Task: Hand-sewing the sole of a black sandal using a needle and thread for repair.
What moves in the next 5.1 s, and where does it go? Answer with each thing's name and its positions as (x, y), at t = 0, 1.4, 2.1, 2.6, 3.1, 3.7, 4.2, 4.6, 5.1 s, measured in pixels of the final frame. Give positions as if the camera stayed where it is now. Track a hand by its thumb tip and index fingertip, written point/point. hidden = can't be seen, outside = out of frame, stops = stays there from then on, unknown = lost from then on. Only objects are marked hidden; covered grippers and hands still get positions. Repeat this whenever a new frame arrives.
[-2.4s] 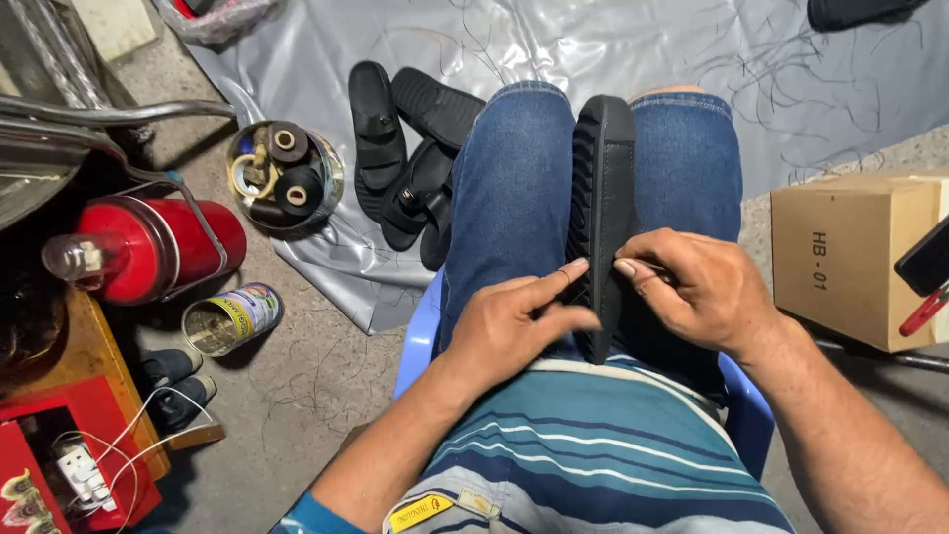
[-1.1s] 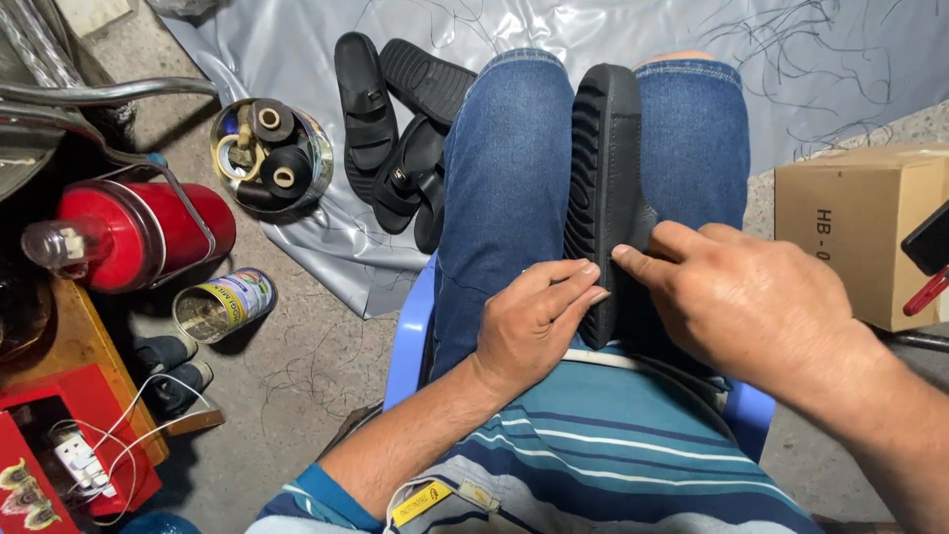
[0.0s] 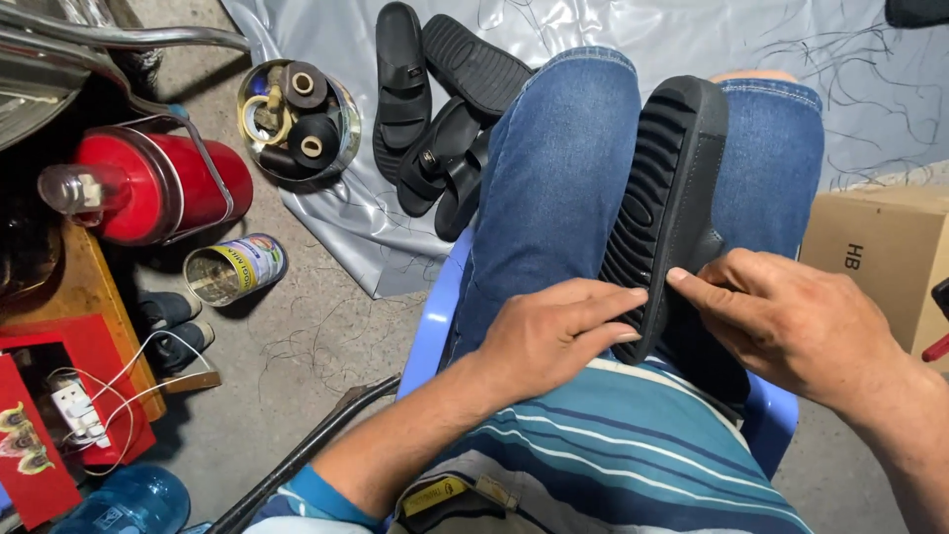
sewing awl needle: hidden (640, 270) (669, 284) (691, 295) (699, 283) (710, 267) (717, 263) (667, 268) (656, 264)
black sewing thread: hidden (632, 269) (662, 276) (685, 282) (682, 292) (625, 274) hidden hidden hidden
left hand: (627, 334)/(643, 293) (613, 271)/(623, 253) (682, 307)/(693, 269) (651, 324)/(660, 311) (629, 316)/(646, 273) (644, 349)/(653, 275) (509, 227)/(524, 241) (648, 307)/(641, 268) (650, 307)/(657, 277)
right hand: (717, 309)/(676, 272) (703, 310)/(672, 272) (802, 325)/(747, 261) (681, 318)/(694, 294) (788, 283)/(836, 220) (693, 264)/(691, 251) (736, 308)/(708, 255) (728, 294)/(676, 260) (714, 304)/(683, 261)

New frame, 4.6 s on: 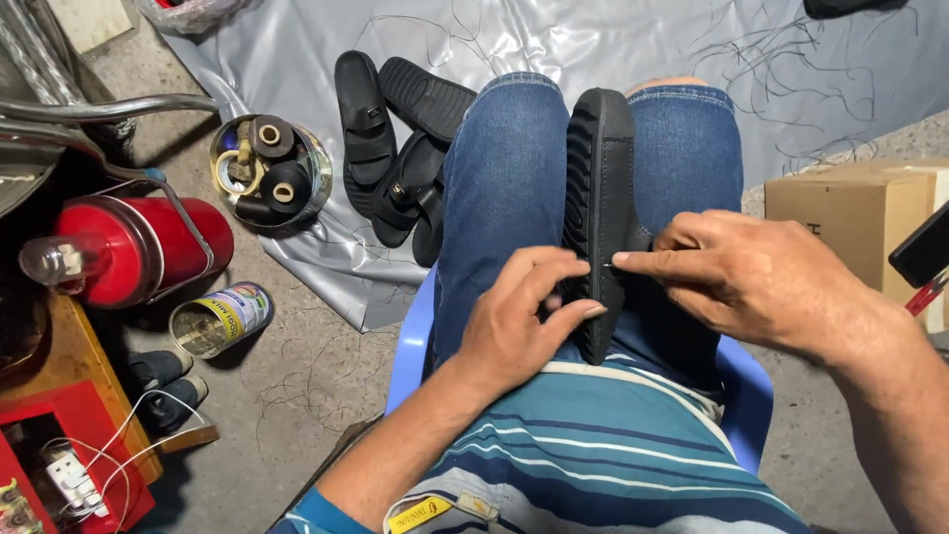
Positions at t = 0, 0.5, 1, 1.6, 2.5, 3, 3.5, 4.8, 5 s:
sewing awl needle: (611, 266) (600, 263) (589, 260) (611, 263) (632, 268) (696, 296) (652, 283) (611, 258) (610, 256)
left hand: (593, 305)/(582, 269) (598, 304)/(597, 275) (592, 304)/(589, 276) (578, 279)/(584, 254) (606, 273)/(613, 266) (599, 311)/(603, 300) (552, 294)/(559, 276) (592, 296)/(583, 252) (599, 295)/(586, 258)
right hand: (669, 283)/(618, 257) (659, 294)/(626, 257) (630, 275)/(620, 266) (642, 289)/(617, 257) (653, 296)/(639, 259) (664, 300)/(665, 290) (648, 283)/(646, 261) (665, 273)/(616, 253) (666, 272)/(615, 251)

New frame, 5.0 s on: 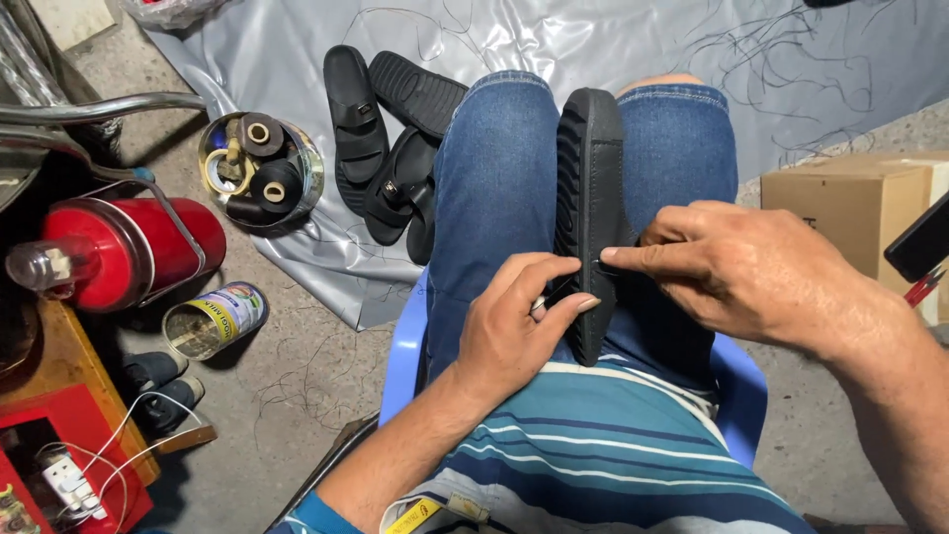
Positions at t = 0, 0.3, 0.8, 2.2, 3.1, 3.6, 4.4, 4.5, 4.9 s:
sewing awl needle: (599, 261) (600, 260) hidden (651, 244) (651, 252) (651, 256) (610, 254) stops
left hand: (588, 302)/(575, 264) (587, 301)/(578, 270) (584, 304)/(578, 279) (618, 303)/(620, 234) (582, 316)/(586, 308) (546, 400)/(572, 413) (442, 233)/(447, 207) (550, 279)/(552, 247) (588, 291)/(576, 263)
right hand: (655, 277)/(605, 256) (654, 297)/(609, 251) (621, 275)/(614, 264) (736, 287)/(668, 229) (859, 241)/(842, 216) (631, 254)/(627, 243) (670, 275)/(618, 252) (659, 274)/(608, 248) (655, 268)/(609, 247)

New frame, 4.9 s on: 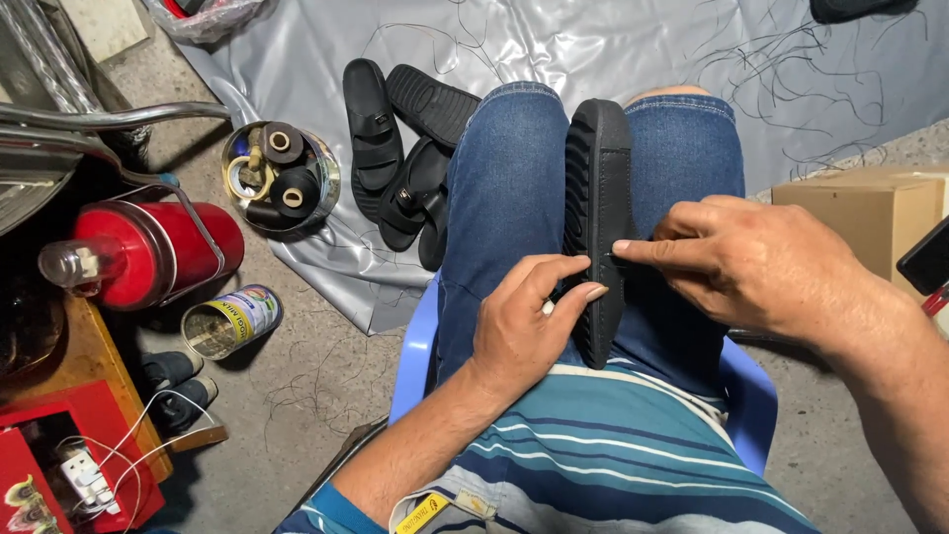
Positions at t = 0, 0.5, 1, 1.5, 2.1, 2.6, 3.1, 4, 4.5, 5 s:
sewing awl needle: (614, 255) (616, 256) (598, 250) (598, 248) (599, 246) (593, 248) (675, 239) (624, 284) (635, 266) (647, 246)
black sewing thread: hidden hidden (571, 269) hidden hidden (581, 253) (658, 247) (600, 277) (639, 254) hidden
left hand: (597, 290)/(585, 262) (603, 293)/(595, 265) (528, 290)/(542, 284) (585, 318)/(596, 304) (582, 309)/(595, 301) (559, 239)/(576, 226) (562, 264)/(616, 227) (594, 302)/(601, 286) (572, 315)/(578, 242) (586, 330)/(586, 256)
right hand: (663, 269)/(617, 248) (641, 269)/(628, 254) (651, 265)/(622, 245) (677, 288)/(624, 251) (643, 266)/(627, 244) (649, 275)/(619, 244) (759, 271)/(693, 234) (632, 291)/(642, 271) (680, 269)/(680, 207) (631, 248)/(624, 233)

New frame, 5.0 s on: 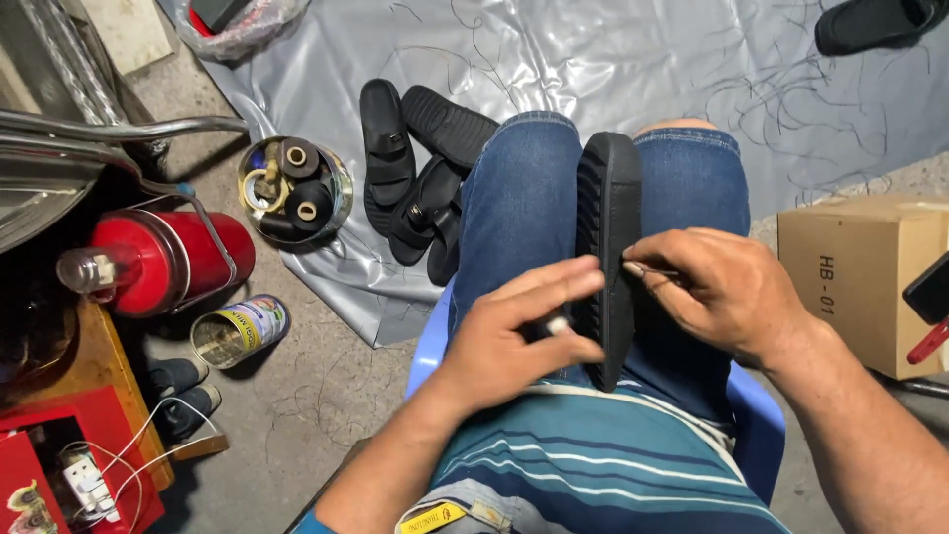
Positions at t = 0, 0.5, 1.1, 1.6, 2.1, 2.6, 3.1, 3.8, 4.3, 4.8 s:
black slide sandal: (608, 258) (608, 253) (608, 250) (613, 248) (612, 247) (612, 239) (611, 243) (616, 251) (610, 263) (608, 256)
sewing awl needle: (657, 270) (675, 282) (620, 268) (618, 271) (616, 274) (606, 263) (595, 258) (670, 255) (661, 290) (635, 298)
black sewing thread: hidden hidden hidden hidden hidden (594, 282) (580, 263) (649, 263) (653, 262) (656, 261)
left hand: (597, 352)/(598, 279) (523, 293)/(542, 292) (608, 313)/(591, 271) (608, 314)/(602, 276) (599, 319)/(587, 286) (581, 304)/(585, 281) (560, 266)/(557, 239) (620, 303)/(620, 228) (610, 285)/(616, 273) (604, 320)/(609, 310)
right hand: (641, 271)/(634, 257) (663, 318)/(649, 257) (677, 288)/(624, 258) (673, 304)/(636, 259) (665, 286)/(625, 270) (651, 282)/(633, 260) (654, 288)/(629, 258) (750, 299)/(688, 249) (640, 297)/(629, 293) (634, 308)/(650, 298)

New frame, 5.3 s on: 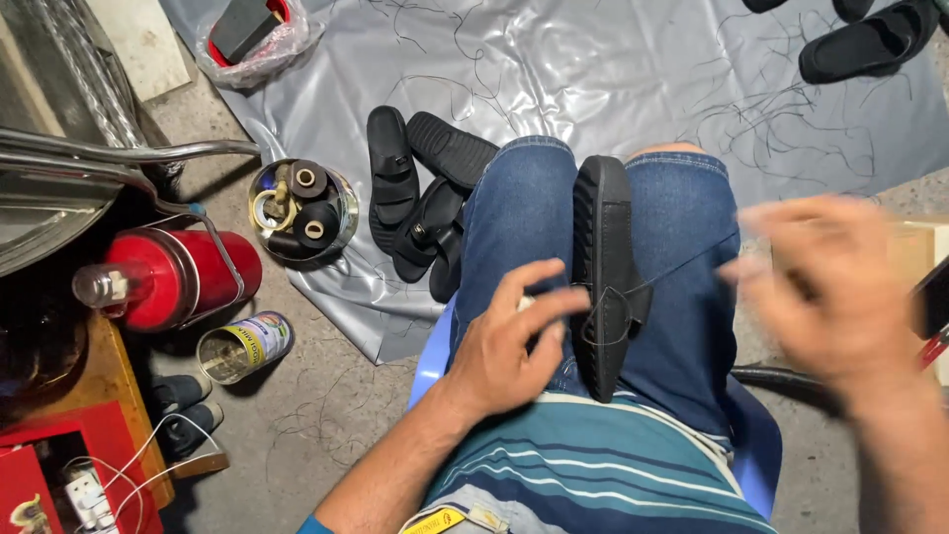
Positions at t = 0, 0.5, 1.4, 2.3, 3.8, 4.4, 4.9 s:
sewing awl needle: (639, 296) (650, 274) (618, 283) (613, 279) (604, 273) (644, 269) (677, 265)
black sewing thread: (652, 280) (609, 283) (529, 288) hidden (569, 296) (618, 288) (658, 281)
left hand: (550, 330)/(583, 300) (539, 418)/(572, 425) (465, 260)/(468, 243) (600, 316)/(587, 283) (527, 314)/(533, 309) (588, 299)/(599, 272) (622, 311)/(627, 244)
right hand: (736, 268)/(749, 219) (631, 278)/(626, 262) (678, 311)/(628, 282) (674, 302)/(619, 269) (646, 295)/(627, 271) (647, 306)/(622, 271) (749, 321)/(692, 254)

